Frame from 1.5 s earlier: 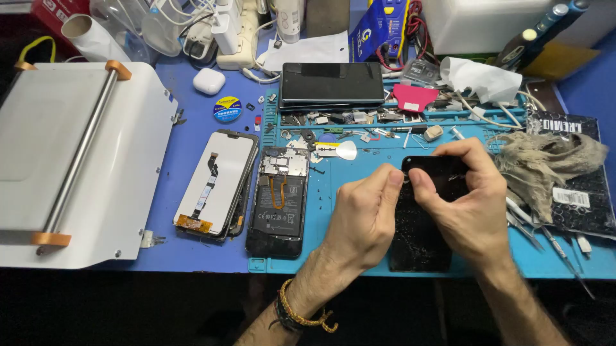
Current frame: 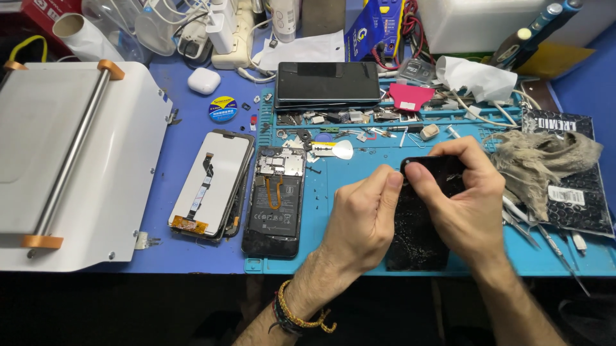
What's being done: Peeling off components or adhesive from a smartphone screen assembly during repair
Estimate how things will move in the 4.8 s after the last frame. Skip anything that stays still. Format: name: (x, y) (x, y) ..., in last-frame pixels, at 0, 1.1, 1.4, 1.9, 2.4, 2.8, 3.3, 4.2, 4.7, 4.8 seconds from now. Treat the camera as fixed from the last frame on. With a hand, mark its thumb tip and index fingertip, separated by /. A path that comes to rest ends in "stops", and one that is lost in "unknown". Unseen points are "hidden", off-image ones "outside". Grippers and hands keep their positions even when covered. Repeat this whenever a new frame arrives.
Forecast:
left hand: (396, 178)/(386, 204) (395, 177)/(384, 203) (395, 173)/(384, 200) (394, 174)/(384, 200) (395, 174)/(386, 197) (417, 173)/(403, 184) (409, 181)/(404, 187) (405, 161)/(402, 180) (388, 160)/(401, 176) (400, 162)/(403, 175)
right hand: (412, 166)/(429, 163) (416, 165)/(430, 160) (418, 178)/(430, 156) (418, 176)/(428, 158) (420, 176)/(428, 156) (461, 171)/(441, 135) (435, 162)/(434, 151) (433, 161)/(432, 150) (431, 156)/(432, 148) (431, 156)/(433, 147)

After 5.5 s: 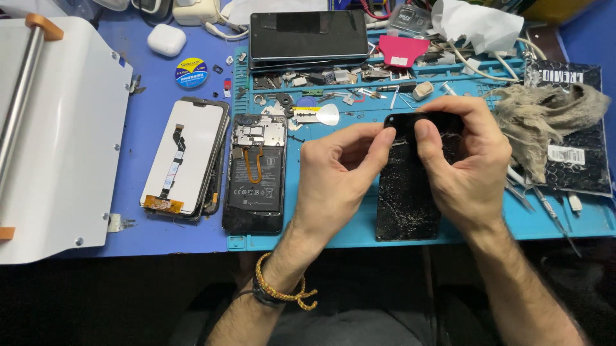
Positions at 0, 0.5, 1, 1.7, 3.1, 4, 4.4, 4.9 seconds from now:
cracked black smartphone screen: (415, 176) (418, 178) (426, 183) (421, 181) stops
left hand: (392, 137)/(395, 138) (401, 134)/(403, 142) (412, 156)/(414, 147) (405, 142)/(404, 150) (396, 152)/(398, 143) (386, 139)/(394, 155) (395, 148)/(400, 138) (401, 144)/(405, 137)
right hand: (423, 119)/(427, 110) (431, 122)/(433, 113) (447, 137)/(451, 123) (435, 130)/(439, 117) (432, 128)/(435, 117) (410, 132)/(434, 116) (427, 145)/(436, 116) (415, 148)/(433, 114)

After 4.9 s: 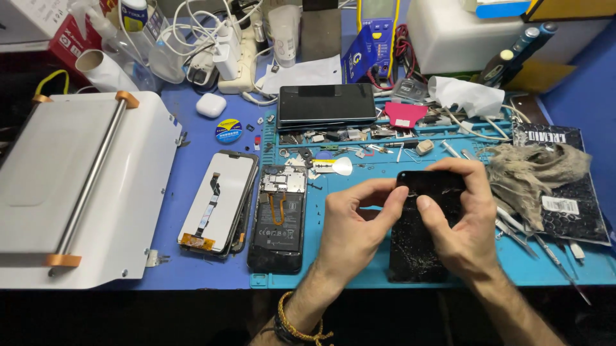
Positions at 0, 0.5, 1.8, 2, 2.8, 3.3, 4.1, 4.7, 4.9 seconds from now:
right hand: (417, 196)/(431, 168) (410, 196)/(426, 168) (403, 195)/(420, 166) (416, 195)/(426, 167) (421, 180)/(427, 167) (420, 199)/(427, 166) (426, 190)/(426, 166) (420, 193)/(423, 165) (410, 183)/(420, 164)

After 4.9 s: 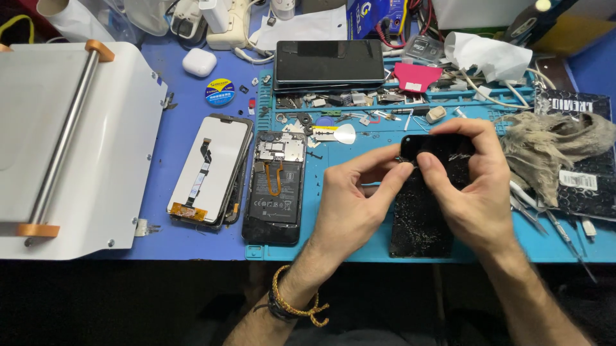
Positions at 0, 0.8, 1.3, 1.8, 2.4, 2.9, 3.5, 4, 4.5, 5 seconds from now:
left hand: (407, 168)/(413, 149) (407, 158)/(409, 166) (389, 155)/(409, 158) (404, 166)/(412, 157) (406, 168)/(411, 149) (406, 161)/(410, 156) (406, 155)/(410, 162) (408, 167)/(412, 151) (405, 167)/(409, 149) (407, 157)/(410, 163)
right hand: (424, 154)/(436, 132) (422, 166)/(438, 134) (412, 159)/(437, 135) (413, 152)/(441, 139) (434, 157)/(440, 135) (414, 169)/(438, 135) (412, 169)/(437, 136) (419, 152)/(441, 133) (436, 156)/(437, 134) (417, 168)/(438, 135)

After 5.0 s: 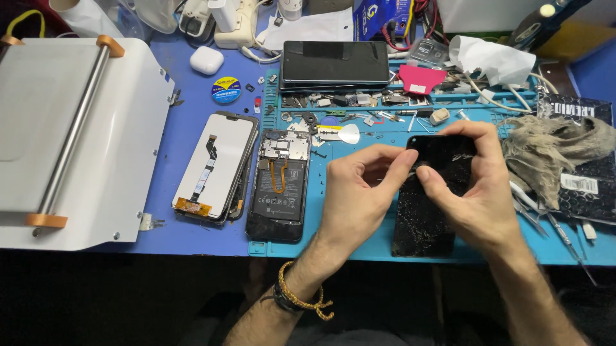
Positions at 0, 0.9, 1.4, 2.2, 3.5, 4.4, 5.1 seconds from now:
left hand: (413, 157)/(416, 163) (412, 169)/(416, 152) (416, 161)/(418, 158) (415, 165)/(417, 147) (417, 155)/(419, 154) (411, 156)/(417, 157) (416, 163)/(419, 152)
right hand: (423, 169)/(444, 136) (436, 165)/(445, 135) (428, 168)/(446, 133) (452, 160)/(445, 131) (423, 170)/(441, 135) (425, 176)/(446, 129) (427, 172)/(446, 132)

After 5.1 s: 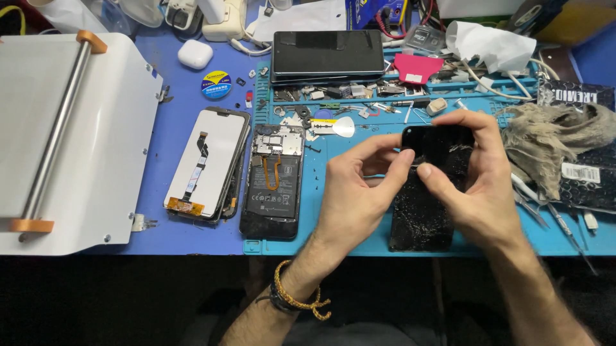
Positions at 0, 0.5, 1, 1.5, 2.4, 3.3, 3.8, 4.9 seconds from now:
left hand: (410, 156)/(413, 144) (398, 144)/(408, 153) (412, 164)/(412, 146) (412, 160)/(412, 145) (413, 162)/(412, 145) (418, 168)/(417, 147) (418, 157)/(417, 145) (399, 152)/(405, 171)
right hand: (422, 165)/(441, 122) (423, 156)/(437, 123) (423, 148)/(438, 122) (437, 160)/(443, 121) (428, 149)/(441, 124) (426, 152)/(446, 125) (431, 176)/(448, 124) (415, 148)/(442, 123)

